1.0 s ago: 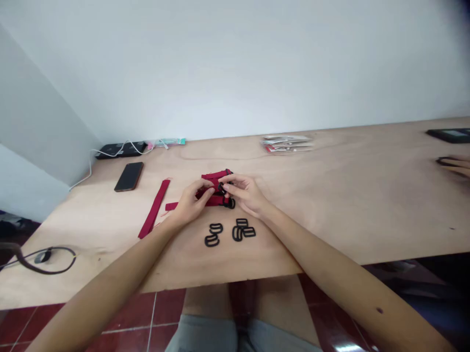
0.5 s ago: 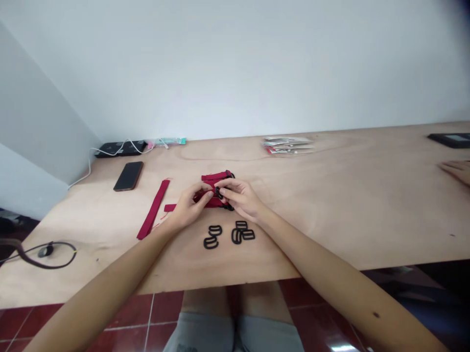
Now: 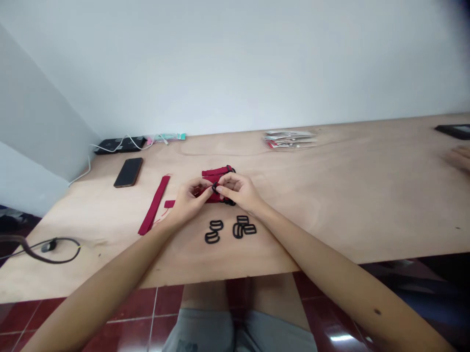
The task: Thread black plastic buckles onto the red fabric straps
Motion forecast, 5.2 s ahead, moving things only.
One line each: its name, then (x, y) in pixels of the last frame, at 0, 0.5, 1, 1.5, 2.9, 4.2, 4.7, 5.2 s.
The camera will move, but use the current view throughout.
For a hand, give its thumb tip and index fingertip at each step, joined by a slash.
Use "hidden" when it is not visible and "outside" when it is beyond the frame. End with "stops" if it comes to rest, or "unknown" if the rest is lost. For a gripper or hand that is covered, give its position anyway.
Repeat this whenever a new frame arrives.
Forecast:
red fabric strap: (206, 190) (210, 189) (216, 186) (218, 182) (209, 190) (206, 191) (208, 188) (197, 183)
black plastic buckle: (215, 188) (217, 190) (211, 186) (210, 184) (212, 190) (196, 188) (192, 188) hidden
left hand: (214, 187)/(213, 189) (218, 194)/(213, 185) (216, 193)/(211, 184) (216, 190)/(211, 183) (216, 196)/(214, 185) (197, 191)/(198, 186) (205, 186)/(207, 186) (194, 183)/(205, 180)
right hand: (216, 189)/(220, 185) (216, 189)/(221, 196) (227, 176)/(229, 185) (232, 172)/(233, 170) (222, 187)/(219, 177) (221, 190)/(224, 195) (217, 197)/(231, 198) (217, 230)/(216, 225)

